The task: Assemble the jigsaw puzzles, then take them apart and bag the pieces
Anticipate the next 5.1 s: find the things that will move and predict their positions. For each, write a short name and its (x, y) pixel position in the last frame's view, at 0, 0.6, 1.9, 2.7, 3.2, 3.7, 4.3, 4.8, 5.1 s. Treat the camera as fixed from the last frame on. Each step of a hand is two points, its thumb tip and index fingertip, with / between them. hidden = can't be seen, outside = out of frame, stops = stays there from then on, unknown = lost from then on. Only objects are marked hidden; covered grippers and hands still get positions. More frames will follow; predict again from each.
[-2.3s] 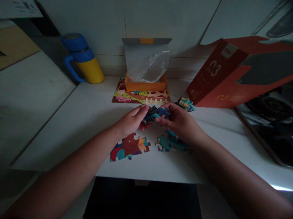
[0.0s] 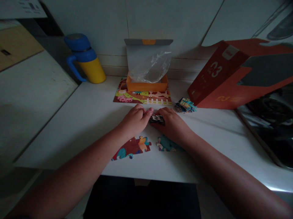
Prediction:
stack of jigsaw pieces: (157, 119) (157, 118) (182, 101) (174, 108) (173, 109) stops
red-brown bear puzzle section: (132, 147) (132, 147) (138, 136) (145, 139) (143, 139) (145, 138) (143, 142) (134, 136) (135, 136)
left hand: (153, 109)/(149, 117) (151, 109)/(147, 117) (143, 122)/(137, 119) (145, 153)/(150, 131) (142, 131)/(140, 122) (141, 143)/(146, 125) (148, 134)/(149, 137) (134, 121)/(135, 120) (130, 143)/(141, 125)
right hand: (153, 123)/(154, 117) (154, 123)/(157, 115) (173, 105)/(178, 100) (167, 112)/(170, 104) (165, 113)/(168, 107) (166, 113)/(168, 106) (165, 113)/(168, 107) stops

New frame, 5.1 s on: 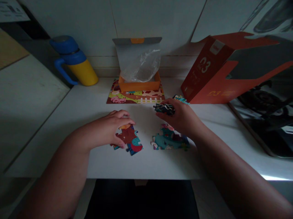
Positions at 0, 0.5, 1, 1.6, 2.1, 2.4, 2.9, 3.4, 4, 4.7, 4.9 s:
stack of jigsaw pieces: (164, 109) (164, 110) (164, 110) (163, 110) (163, 111) (163, 112) (161, 114) (151, 122) (157, 115) (153, 121) (155, 117)
red-brown bear puzzle section: (128, 137) (124, 137) (131, 133) (130, 133) (131, 134) (131, 133) (132, 130) (133, 125) (137, 126) (137, 122) hidden
left hand: (125, 144)/(135, 125) (129, 138)/(120, 128) (136, 132)/(129, 125) (126, 143)/(129, 125) (127, 143)/(128, 126) (127, 144)/(129, 125) (130, 135)/(132, 126) (140, 131)/(140, 127) (141, 131)/(138, 121) (143, 129)/(145, 123) (141, 128)/(140, 121)
right hand: (158, 113)/(160, 107) (157, 114)/(160, 108) (157, 114)/(160, 108) (158, 114)/(160, 109) (157, 115)/(159, 108) (157, 115)/(159, 110) (154, 118)/(156, 112) (147, 133)/(147, 120) (149, 121)/(153, 115) (146, 130)/(146, 120) (147, 124)/(151, 116)

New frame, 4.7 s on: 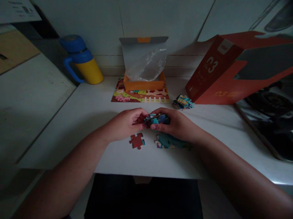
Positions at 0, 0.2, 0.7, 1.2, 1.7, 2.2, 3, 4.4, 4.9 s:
red-brown jigsaw piece: (137, 141) (137, 141) (140, 142) (137, 134) (138, 123) hidden hidden hidden hidden
orange patterned jigsaw piece: hidden hidden hidden hidden hidden hidden (122, 129) (146, 117) hidden
left hand: (147, 127)/(150, 121) (145, 126)/(144, 120) (139, 153)/(138, 141) (135, 142)/(134, 132) (140, 128)/(141, 124) (138, 130)/(136, 121) (123, 137)/(121, 128) (147, 123)/(148, 115) (148, 124)/(150, 114)
right hand: (150, 128)/(150, 118) (152, 122)/(155, 115) (152, 121)/(155, 113) (151, 125)/(153, 116) (149, 134)/(150, 123) (149, 128)/(152, 121) (149, 129)/(151, 120) (149, 126)/(158, 116) (149, 124)/(157, 116)

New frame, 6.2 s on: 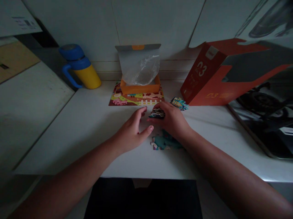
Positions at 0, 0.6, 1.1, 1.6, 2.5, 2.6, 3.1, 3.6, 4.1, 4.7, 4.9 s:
stack of jigsaw pieces: (157, 114) (169, 105) (163, 111) (161, 115) (160, 115) (160, 115) (161, 114) (162, 113) (157, 116) (158, 116) (165, 109)
teal puzzle section: (166, 141) (165, 140) (146, 128) (149, 130) (149, 132) (148, 130) (146, 124) (143, 125) (145, 119) hidden hidden
left hand: (153, 128)/(150, 110) (153, 150)/(154, 137) (138, 134)/(137, 124) (146, 134)/(143, 127) (150, 140)/(148, 127) (149, 137)/(147, 126) (148, 128)/(144, 117) (148, 129)/(143, 121) (150, 127)/(146, 118) (152, 125)/(149, 118) (159, 143)/(155, 130)
right hand: (150, 119)/(154, 112) (157, 109)/(166, 102) (152, 117)/(160, 108) (150, 121)/(157, 112) (150, 121)/(156, 113) (150, 121)/(157, 113) (150, 122)/(156, 112) (151, 120)/(158, 112) (147, 125)/(155, 111) (149, 124)/(158, 115) (154, 114)/(163, 110)

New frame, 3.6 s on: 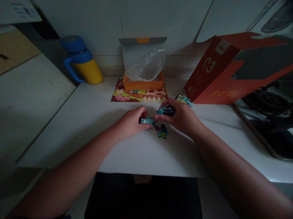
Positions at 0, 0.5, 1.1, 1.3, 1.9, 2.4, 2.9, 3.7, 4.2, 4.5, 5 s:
stack of jigsaw pieces: (166, 110) (160, 112) (162, 113) (169, 106) (163, 115) (159, 113) (159, 112) (158, 114) (188, 92) (191, 92) (184, 95)
teal puzzle section: (147, 121) (150, 115) hidden hidden hidden hidden hidden hidden hidden hidden hidden
dark blue-green jigsaw piece: (162, 131) (162, 131) (162, 131) (162, 131) (154, 124) hidden hidden hidden hidden hidden hidden
left hand: (151, 126)/(146, 118) (153, 124)/(149, 115) (155, 122)/(152, 115) (162, 140)/(157, 127) (153, 128)/(152, 121) (152, 120)/(151, 117) (151, 115)/(153, 108) (153, 115)/(154, 110) (152, 115)/(152, 112) (152, 115)/(151, 112) (153, 117)/(151, 114)
right hand: (154, 117)/(161, 109) (150, 121)/(158, 107) (153, 121)/(161, 112) (158, 111)/(166, 107) (155, 124)/(160, 114) (151, 124)/(159, 110) (148, 119)/(158, 108) (150, 123)/(155, 111) (174, 94)/(183, 92) (181, 89)/(188, 96) (174, 96)/(179, 101)

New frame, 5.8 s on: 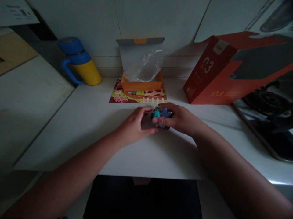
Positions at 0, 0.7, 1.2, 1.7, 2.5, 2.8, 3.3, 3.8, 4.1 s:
stack of jigsaw pieces: (162, 115) (162, 110) (161, 111) (157, 114) (156, 116) (154, 116) (154, 116) (154, 116) (152, 114)
pile of colourful jigsaw pieces: (161, 123) (159, 119) (158, 120) (154, 122) hidden hidden hidden hidden hidden
right hand: (154, 122)/(158, 116) (158, 103)/(156, 105) (157, 101)/(155, 107) (154, 103)/(154, 111) (151, 108)/(152, 113) (150, 108)/(151, 112) (151, 110)/(150, 110) (154, 107)/(152, 110) (149, 116)/(150, 106)

